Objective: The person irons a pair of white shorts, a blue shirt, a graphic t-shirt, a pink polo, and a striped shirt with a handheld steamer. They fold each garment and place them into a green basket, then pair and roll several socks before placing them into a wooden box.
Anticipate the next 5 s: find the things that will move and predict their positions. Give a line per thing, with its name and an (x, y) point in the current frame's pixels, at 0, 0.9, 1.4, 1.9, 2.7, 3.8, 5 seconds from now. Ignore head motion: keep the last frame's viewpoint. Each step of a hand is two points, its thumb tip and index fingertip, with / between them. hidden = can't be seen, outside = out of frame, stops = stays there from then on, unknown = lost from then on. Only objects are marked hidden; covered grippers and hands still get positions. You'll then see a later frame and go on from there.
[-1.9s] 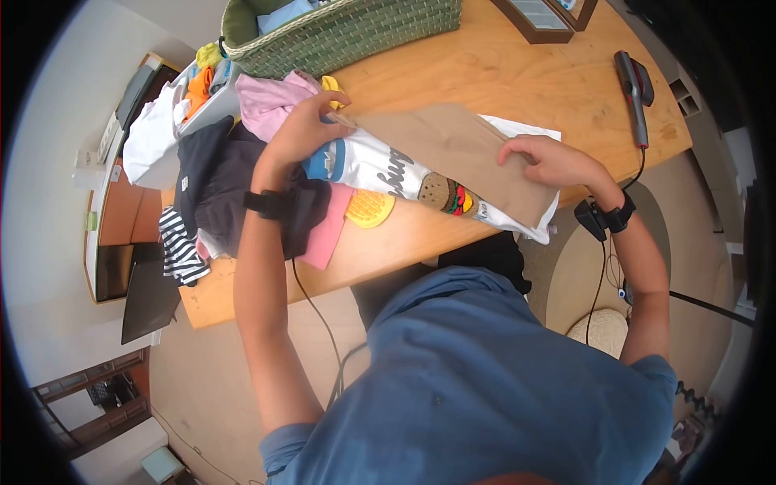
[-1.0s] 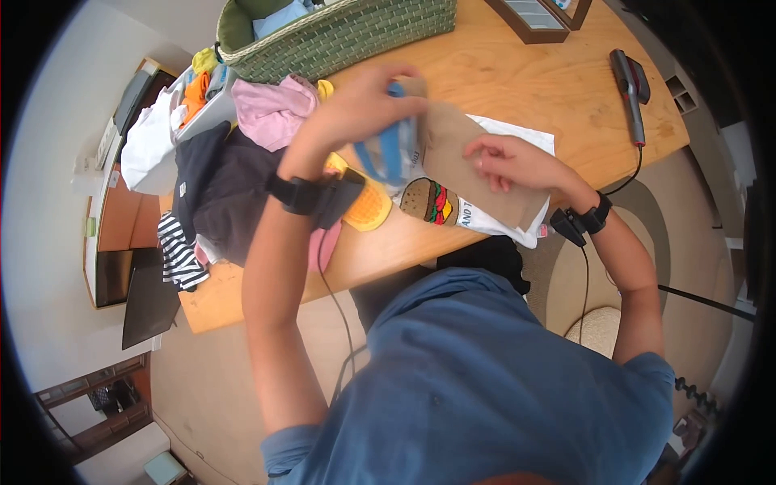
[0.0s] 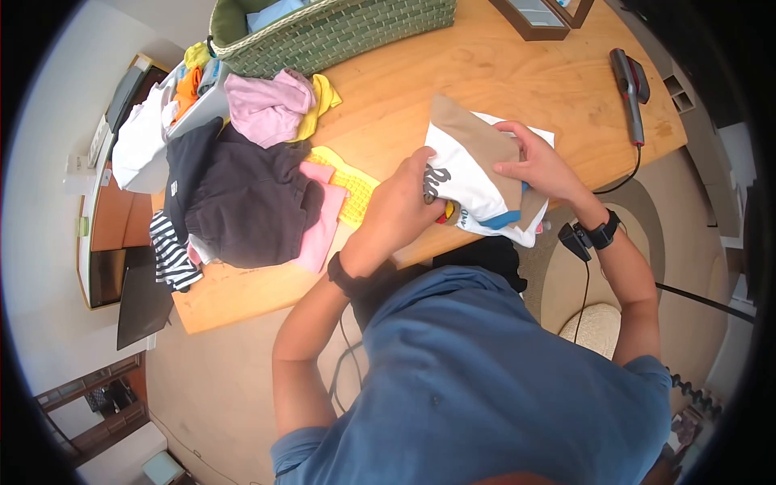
white and tan burger-print t-shirt: (479, 170) (485, 193) (418, 142) outside (278, 8) stops
navy graphic t-shirt: (189, 161) (189, 161) (189, 161) (189, 161) (189, 161) (330, 71) (412, 127)
left hand: (442, 202)/(431, 155) (439, 213)/(432, 179) (352, 136)/(333, 107) (282, 106)/(281, 93) (280, 125)/(279, 116) (197, 25)/outside (294, 144)/(291, 129)
right hand: (499, 164)/(493, 131) (467, 151)/(465, 124) (431, 110)/(420, 82) unknown

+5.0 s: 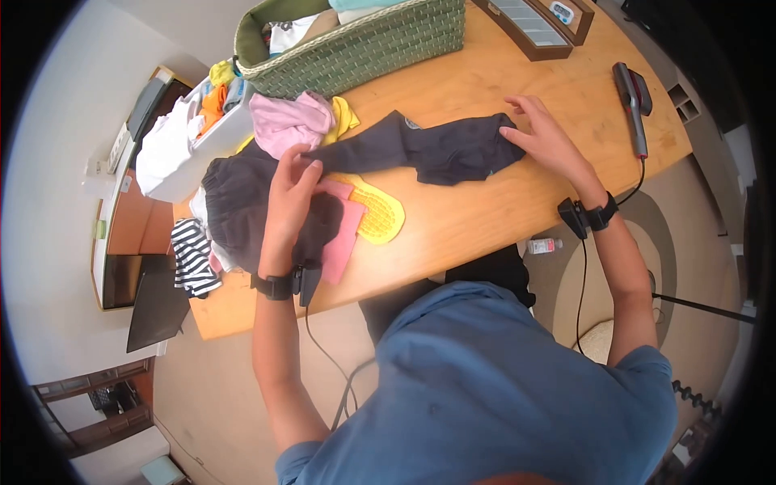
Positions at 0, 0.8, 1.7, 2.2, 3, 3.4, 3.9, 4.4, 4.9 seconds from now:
navy graphic t-shirt: (424, 148) (389, 144) (489, 119) (484, 170) (481, 162) (485, 162) (486, 163) stops
left hand: (316, 162)/(313, 148) (448, 151)/(450, 147) (310, 86)/(329, 70) (260, 111)/(279, 98) (362, 147)/(352, 121) (458, 127)/(458, 105) stops
right hand: (505, 127)/(508, 103) (473, 164)/(463, 135) (659, 107)/(646, 92) (662, 53)/(653, 56) (565, 101)/(570, 93) (563, 85)/(565, 81) (557, 142)/(553, 111) (583, 175)/(576, 166) (582, 136)/(584, 134)

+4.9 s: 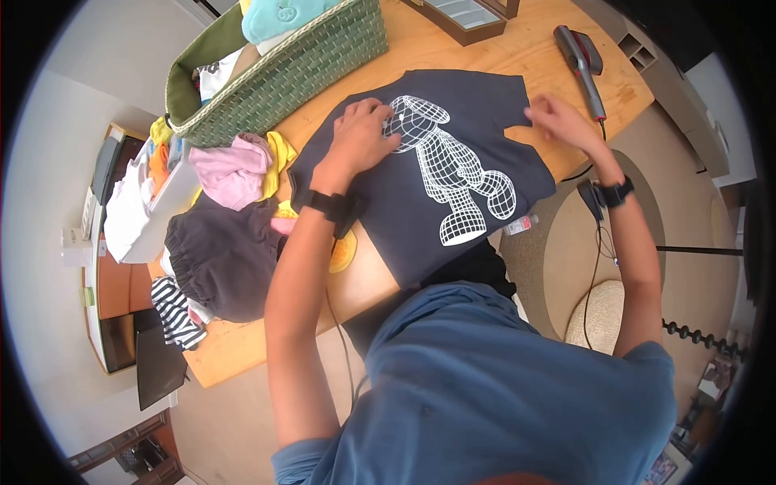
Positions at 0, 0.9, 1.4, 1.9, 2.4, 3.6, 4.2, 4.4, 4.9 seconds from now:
navy graphic t-shirt: (436, 167) (436, 164) (430, 165) (430, 165) (429, 166) (429, 168) (430, 167) (428, 166) (412, 179)
gray and pink handheld steamer: (581, 65) (581, 65) (574, 61) (571, 58) (431, 76) (513, 104) (554, 187) (559, 219) (362, 149)
right hand: (528, 115)/(530, 112) (506, 71)/(507, 55) (575, 70)/(578, 51) (584, 92)/(586, 92) (484, 107)/(473, 105) (552, 153)/(545, 141) (604, 205)/(590, 192) (617, 229)/(599, 212) (436, 159)/(436, 161)

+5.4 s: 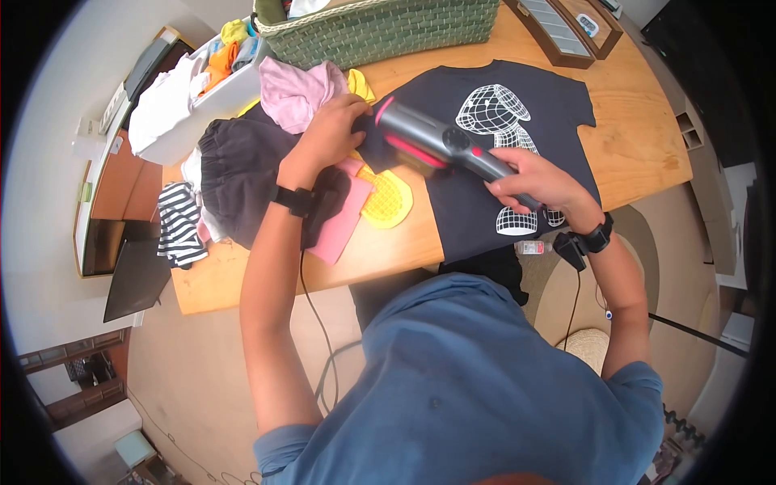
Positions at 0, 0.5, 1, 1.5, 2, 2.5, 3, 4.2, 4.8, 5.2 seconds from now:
navy graphic t-shirt: (491, 170) (495, 158) (498, 153) (527, 170) (589, 172) (573, 177) (476, 166) (494, 155) hidden hidden
gray and pink handheld steamer: (436, 142) (521, 260) (636, 117) (657, 117) (657, 117) (657, 117) (657, 117) (644, 110) (572, 69) (613, 96)
left hand: (359, 133)/(368, 111) (360, 134)/(370, 113) (368, 125)/(372, 108) (507, 153)/(520, 142) (505, 133)/(504, 63) (432, 139)/(440, 111) (381, 117)/(371, 92) (461, 123)/(462, 94) unknown
right hand: (495, 188)/(490, 179) (582, 272)/(557, 250) (634, 153)/(643, 141) (547, 115)/(518, 128) (622, 157)/(579, 101) (720, 182)/(697, 109) (562, 100)/(552, 80) (631, 144)/(634, 136) (563, 107)/(553, 102) (609, 136)/(606, 130)

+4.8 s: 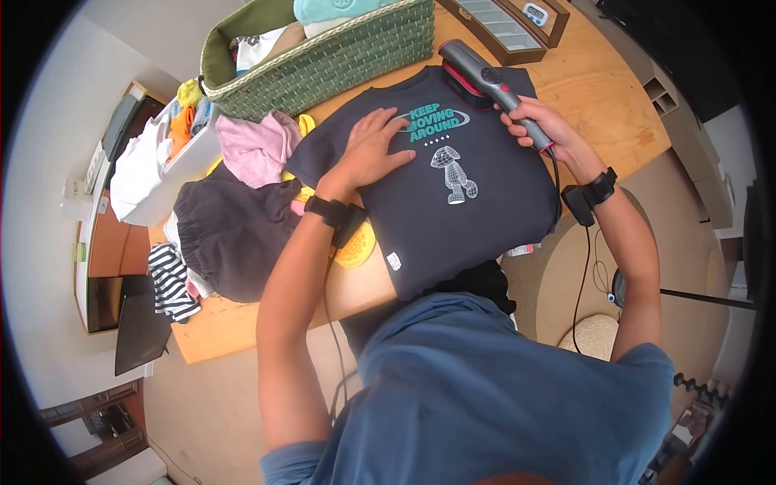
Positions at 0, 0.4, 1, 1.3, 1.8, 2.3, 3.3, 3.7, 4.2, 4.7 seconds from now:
navy graphic t-shirt: hidden hidden (449, 178) (448, 178) (441, 184) (440, 178) (441, 176) (441, 183) (480, 179) (504, 160)
gray and pink handheld steamer: (487, 85) (552, 96) (561, 193) (550, 221) (396, 134) (495, 247) (588, 99) stops
right hand: (512, 112)/(501, 108) (567, 131)/(564, 124) (609, 220)/(592, 208) (603, 249)/(585, 230) (449, 156)/(449, 150) (557, 253)/(534, 230) (462, 178)/(452, 150) (427, 188)/(416, 152) (476, 101)/(468, 89) (542, 146)/(547, 111)

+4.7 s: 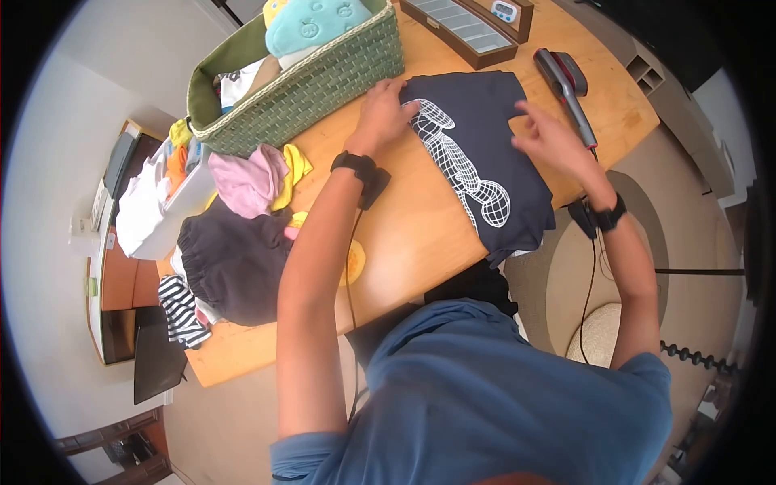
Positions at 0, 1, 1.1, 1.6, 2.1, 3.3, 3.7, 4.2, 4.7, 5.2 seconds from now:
navy graphic t-shirt: (485, 164) (400, 192) (399, 192) (399, 189) (400, 183) (406, 156) (417, 185) (421, 184) (422, 188) (377, 194)
left hand: (414, 103)/(403, 84) (314, 194)/(301, 172) (312, 194)/(302, 173) (313, 187)/(302, 171) (315, 190)/(301, 171) (314, 201)/(313, 193) (327, 181)/(316, 177) (342, 136)/(337, 130) (348, 197)/(331, 183) (286, 160)/(281, 155)
right hand: (518, 145)/(521, 109) (489, 275)/(479, 262) (492, 271)/(487, 261) (497, 249)/(506, 236) (504, 213)/(517, 178) (559, 141)/(552, 128) (547, 177)/(541, 165) (459, 209)/(446, 191) (499, 182)/(492, 166) (461, 216)/(446, 198)

